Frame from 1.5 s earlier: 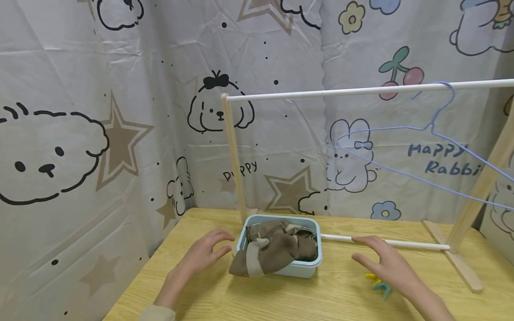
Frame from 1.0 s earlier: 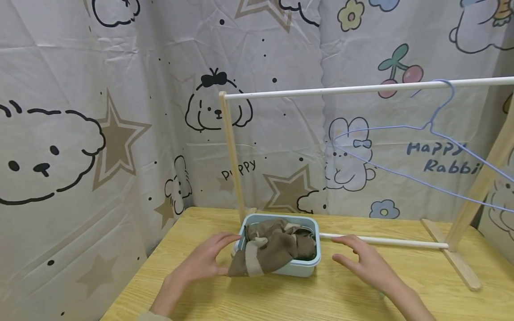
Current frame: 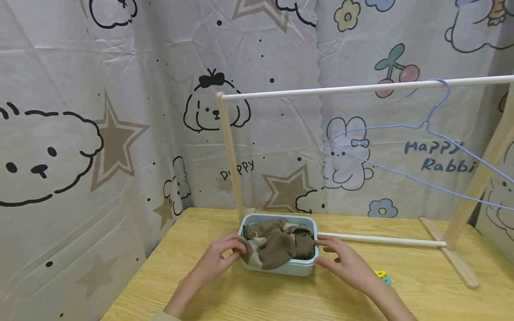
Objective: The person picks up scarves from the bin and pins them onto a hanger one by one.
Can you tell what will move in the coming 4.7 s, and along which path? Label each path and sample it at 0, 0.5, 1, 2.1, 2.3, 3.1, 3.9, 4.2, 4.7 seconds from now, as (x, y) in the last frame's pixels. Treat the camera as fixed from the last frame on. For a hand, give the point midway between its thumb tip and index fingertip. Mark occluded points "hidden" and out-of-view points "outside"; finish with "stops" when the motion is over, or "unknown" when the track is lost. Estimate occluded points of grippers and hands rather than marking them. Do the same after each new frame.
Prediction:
brown plaid scarf: (276, 244) (280, 244) (279, 240) (268, 227) (268, 224) (268, 228) (270, 245) (269, 242) (265, 225)
left hand: (246, 249) (263, 255) (259, 242) (244, 186) (245, 177) (240, 172) (261, 199) (259, 195) (247, 164)

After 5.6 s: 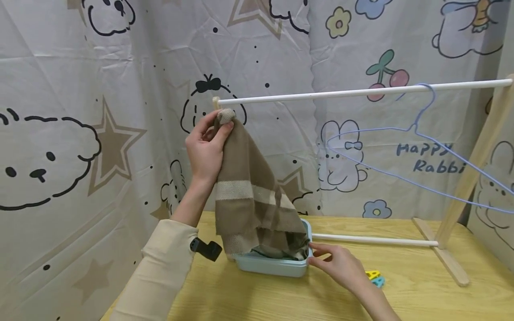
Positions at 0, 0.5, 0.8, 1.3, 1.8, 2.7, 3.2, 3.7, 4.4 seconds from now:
brown plaid scarf: (251, 202) (244, 182) (242, 179) (242, 174) (238, 186) (236, 195) (237, 202) (237, 206) (235, 209)
left hand: (229, 118) (217, 87) (216, 82) (209, 74) (205, 87) (204, 104) (206, 115) (206, 121) (205, 125)
right hand: (305, 250) (302, 250) (302, 248) (317, 235) (345, 217) (387, 198) (405, 187) (422, 178) (455, 162)

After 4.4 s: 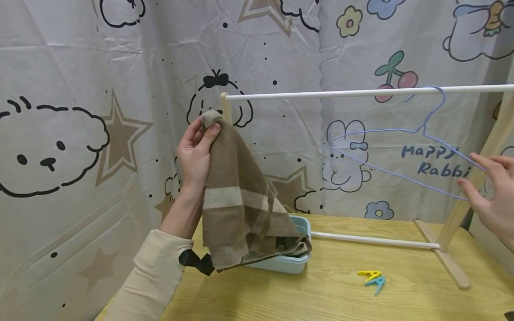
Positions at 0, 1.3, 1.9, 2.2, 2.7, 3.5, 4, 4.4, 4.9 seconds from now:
brown plaid scarf: (242, 205) (241, 190) (246, 189) (264, 203) (279, 230) (296, 253) (295, 259) (294, 258) (291, 245)
blue wire hanger: (426, 155) (426, 135) (380, 162) (361, 173) (333, 181) (300, 204) (308, 203) (307, 199) (308, 185)
left hand: (215, 120) (207, 100) (211, 89) (245, 112) (290, 155) (307, 197) (309, 221) (301, 234) (302, 209)
right hand: (463, 165) (466, 153) (423, 177) (403, 189) (378, 199) (348, 229) (353, 224) (353, 220) (355, 212)

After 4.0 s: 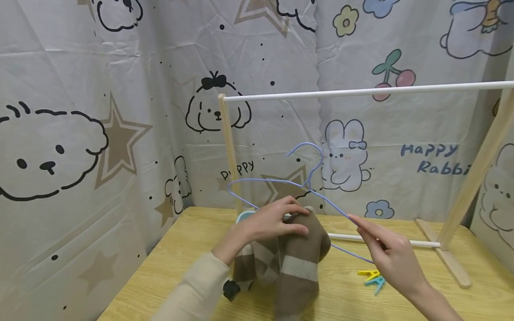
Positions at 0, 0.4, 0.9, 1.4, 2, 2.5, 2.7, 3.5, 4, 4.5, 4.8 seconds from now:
brown plaid scarf: (293, 259) (292, 258) (289, 245) (285, 219) (296, 187) (309, 221) (310, 222) (318, 238) (312, 211) (322, 229) (325, 228)
blue wire hanger: (306, 203) (305, 199) (305, 185) (304, 160) (285, 155) (307, 152) (314, 151) (305, 154) (297, 144) (315, 142) (318, 143)
left hand: (307, 221) (299, 234) (300, 209) (294, 165) (287, 114) (315, 158) (321, 160) (330, 214) (316, 146) (328, 172) (316, 177)
right hand: (351, 224) (350, 220) (353, 211) (352, 195) (333, 199) (354, 191) (356, 189) (352, 189) (346, 198) (359, 178) (350, 185)

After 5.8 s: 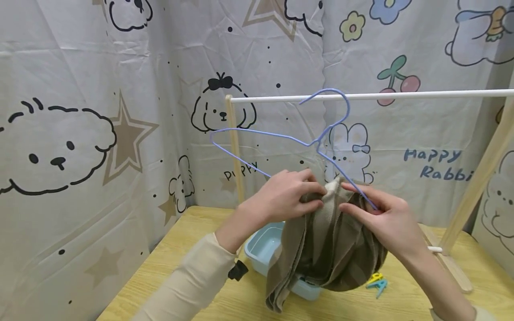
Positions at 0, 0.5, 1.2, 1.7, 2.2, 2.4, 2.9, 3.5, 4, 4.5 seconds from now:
brown plaid scarf: (328, 241) (308, 224) (305, 236) (306, 244) (295, 214) (295, 229) (295, 247) (308, 251) (322, 233) (355, 257)
blue wire hanger: (307, 164) (323, 166) (299, 169) (295, 171) (288, 164) (282, 163) (285, 170) (293, 171) (307, 150) (331, 163)
left hand: (320, 198) (283, 175) (317, 205) (327, 215) (307, 153) (316, 164) (316, 218) (309, 202) (292, 186) (310, 197)
right hand: (340, 198) (360, 208) (343, 199) (342, 199) (330, 210) (326, 204) (334, 201) (340, 193) (360, 172) (383, 182)

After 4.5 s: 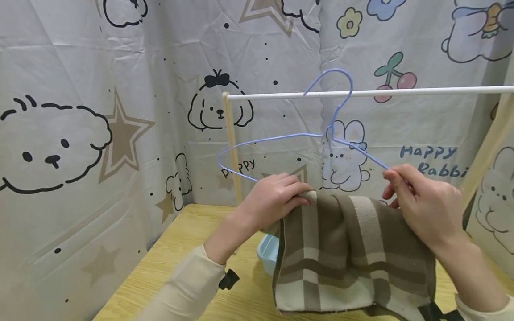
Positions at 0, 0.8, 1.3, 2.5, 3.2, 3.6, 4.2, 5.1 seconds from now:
brown plaid scarf: (352, 253) (305, 238) (328, 240) (340, 264) (336, 269) (321, 267) (332, 266) (330, 266)
blue wire hanger: (328, 160) (282, 166) (315, 161) (329, 184) (323, 195) (324, 193) (324, 190) (315, 192)
left hand: (307, 195) (270, 191) (270, 187) (278, 194) (295, 222) (287, 213) (283, 214) (282, 202)
right hand: (380, 178) (328, 181) (364, 179) (393, 196) (389, 211) (385, 208) stops

